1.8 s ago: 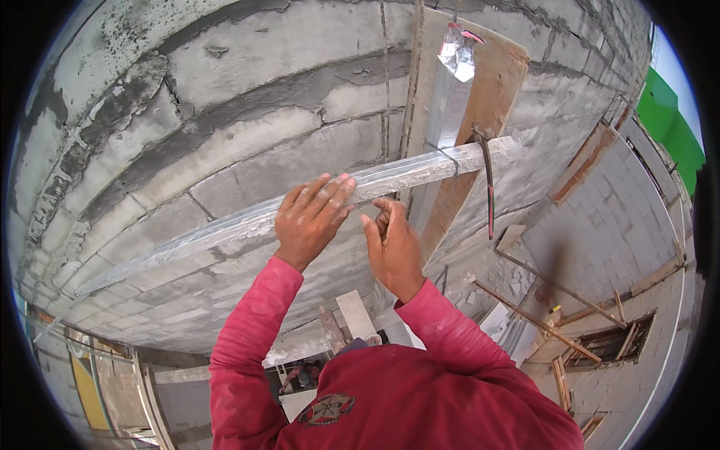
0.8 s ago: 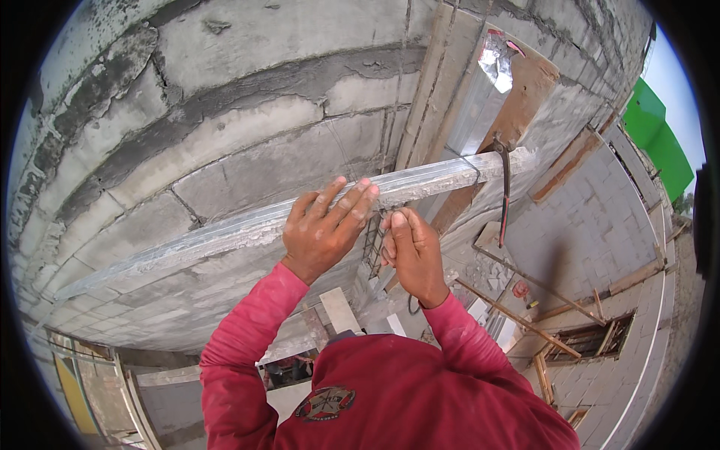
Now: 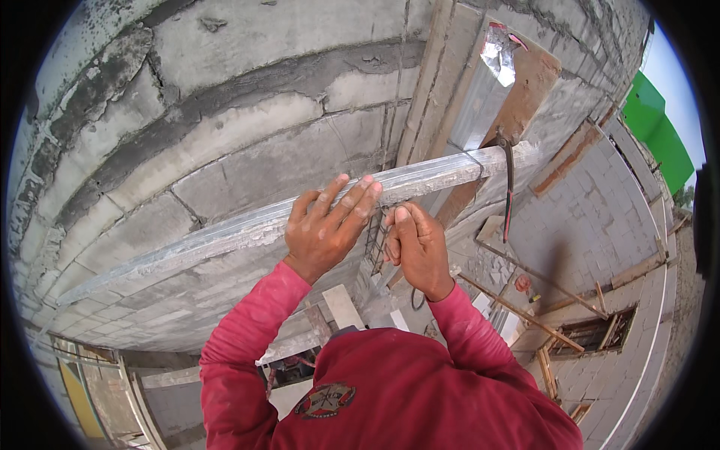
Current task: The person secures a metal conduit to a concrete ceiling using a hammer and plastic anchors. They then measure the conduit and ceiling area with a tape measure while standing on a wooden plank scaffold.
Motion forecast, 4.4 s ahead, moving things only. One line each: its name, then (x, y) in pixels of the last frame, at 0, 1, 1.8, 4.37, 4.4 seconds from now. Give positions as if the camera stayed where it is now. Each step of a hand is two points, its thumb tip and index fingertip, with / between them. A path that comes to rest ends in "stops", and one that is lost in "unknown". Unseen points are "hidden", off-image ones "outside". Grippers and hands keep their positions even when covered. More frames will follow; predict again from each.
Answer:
pincers with red and green handles: (510, 180) (510, 180) (510, 180) (406, 153) (408, 151)
left hand: (366, 206)/(377, 187) (361, 208)/(371, 189) (358, 209)/(367, 188) (352, 391)/(350, 389) (353, 390)/(351, 387)
right hand: (395, 219)/(388, 233) (368, 231)/(370, 240) (358, 230)/(357, 241) (395, 75)/(389, 73) (394, 80)/(394, 72)

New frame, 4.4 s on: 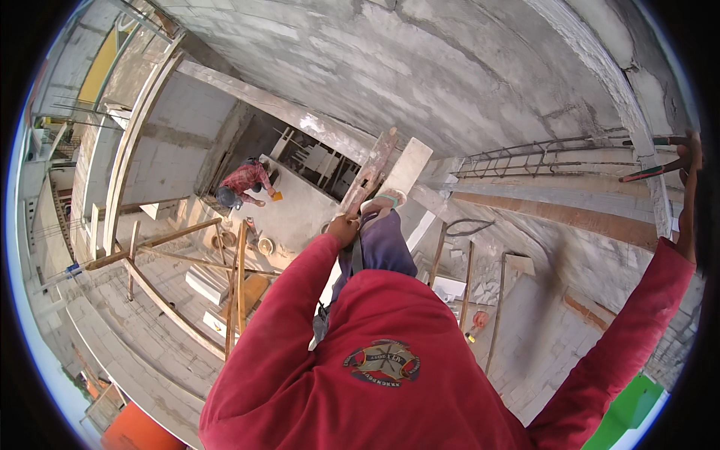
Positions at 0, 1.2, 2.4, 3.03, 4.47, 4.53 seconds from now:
plastic bag of orange drink with pink straw: (276, 196) (276, 196) (276, 196) (276, 196) (301, 214) (301, 215)
pincers with red and green handles: (664, 169) (631, 171) hidden hidden hidden hidden
left hand: (358, 222)/(357, 218) (333, 239)/(333, 234) (565, 176)/(568, 153) (536, 183)/(534, 156) (430, 263)/(444, 254) (429, 263)/(443, 254)

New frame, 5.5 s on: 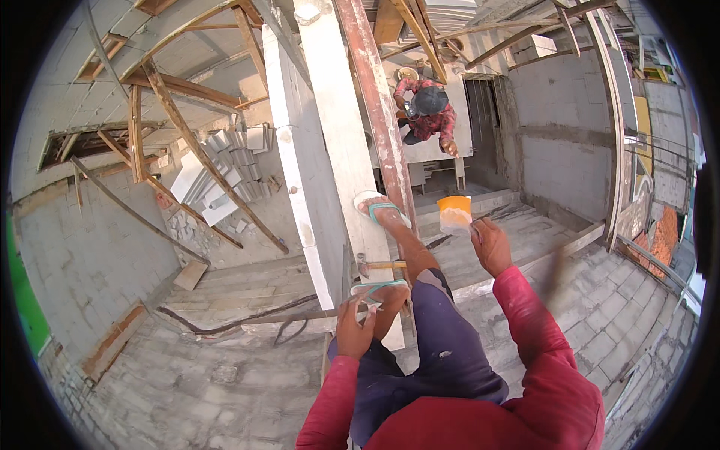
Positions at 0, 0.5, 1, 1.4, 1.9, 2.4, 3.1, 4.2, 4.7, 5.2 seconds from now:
plastic bag of orange drink with pink straw: (454, 214) (407, 444) hidden hidden hidden hidden hidden hidden hidden hidden
left hand: (373, 312)/(362, 297) (388, 421)/(393, 414) unknown
right hand: (473, 233)/(472, 228) (439, 445)/(438, 440) unknown

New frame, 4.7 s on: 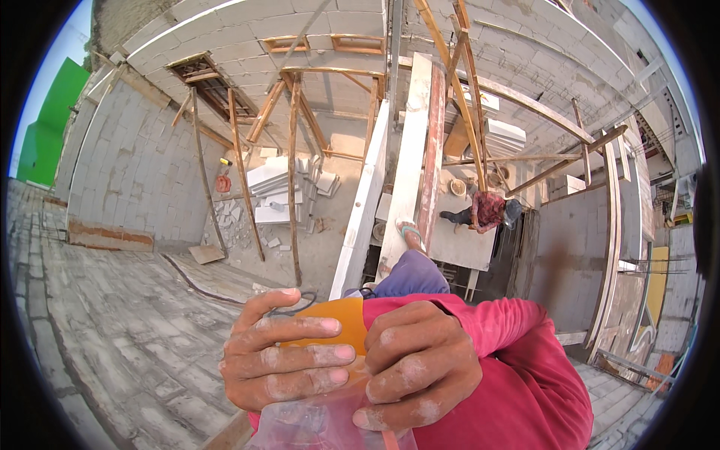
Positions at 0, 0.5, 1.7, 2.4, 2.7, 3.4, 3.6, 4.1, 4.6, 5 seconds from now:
plastic bag of orange drink with pink straw: (331, 369) (305, 380) outside outside outside (365, 379) (356, 400) (357, 415) (391, 438) outside
left hand: (338, 387)/(342, 374) (319, 393)/(321, 384) outside outside outside (355, 388)/(307, 388) (343, 414)/(307, 393) (339, 438)/(358, 423) outside outside
right hand: (373, 416)/(364, 409) (353, 423)/(342, 423) outside (335, 241)/(332, 235) (356, 247)/(354, 237) (368, 253)/(367, 240) (371, 252)/(370, 238) (378, 252)/(378, 237) (381, 237)/(380, 225) (379, 234)/(378, 222)

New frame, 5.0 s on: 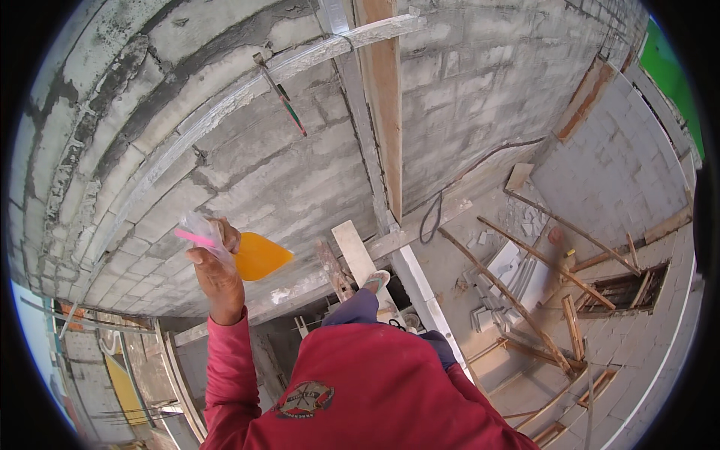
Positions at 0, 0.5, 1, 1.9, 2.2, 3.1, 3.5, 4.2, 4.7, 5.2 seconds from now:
plastic bag of orange drink with pink straw: (244, 253) (243, 229) (280, 220) (318, 211) (329, 225) (367, 230) (389, 246) (368, 258) (375, 240) (440, 247)
claw hammer with wooden handle: hidden (380, 312) (380, 312) (380, 312) (380, 312) (380, 312) (380, 312) (374, 320) (384, 309) (445, 327)
long metal nail: hidden hidden hidden hidden hidden (440, 362) (400, 259) (363, 258) (376, 223) (456, 228)
left hand: (201, 238)/(224, 224) (203, 194)/(218, 215) (246, 180)/(251, 201) (300, 179)/(299, 201) (323, 206)/(323, 221) (380, 230)/(383, 230) (394, 255)/(394, 257) (361, 249)/(361, 248) (380, 222)/(377, 213) (445, 229)/(463, 210)
right hand: (419, 344)/(427, 349) (421, 342)/(427, 347) (408, 339)/(413, 345) (406, 345)/(408, 350) (411, 352)/(413, 356) (436, 363)/(437, 365) (395, 261)/(402, 266) (369, 316)/(375, 324) (388, 304)/(384, 311) (443, 324)/(436, 329)

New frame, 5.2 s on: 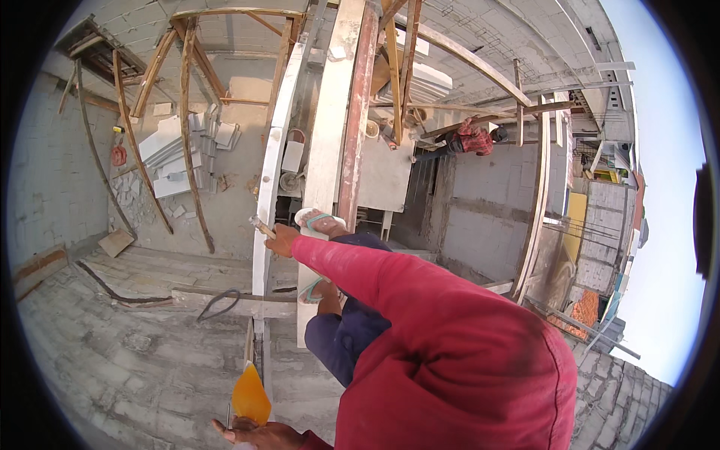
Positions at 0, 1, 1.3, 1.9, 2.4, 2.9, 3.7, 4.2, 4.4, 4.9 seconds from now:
plastic bag of orange drink with pink straw: (250, 399) (219, 428) (207, 412) hidden outside outside stops
claw hammer with wooden handle: (266, 229) (321, 236) (300, 230) (267, 206) outside hidden outside stops
long metal nail: (229, 416) (181, 434) (173, 419) hidden hidden outside outside outside hidden hidden
left hand: (246, 430)/(217, 426) outside/(150, 436) (184, 445)/(165, 434) unknown
right hand: (267, 244)/(277, 236) (347, 263)/(340, 243) (328, 239)/(324, 229) (291, 220)/(286, 213) outside unknown

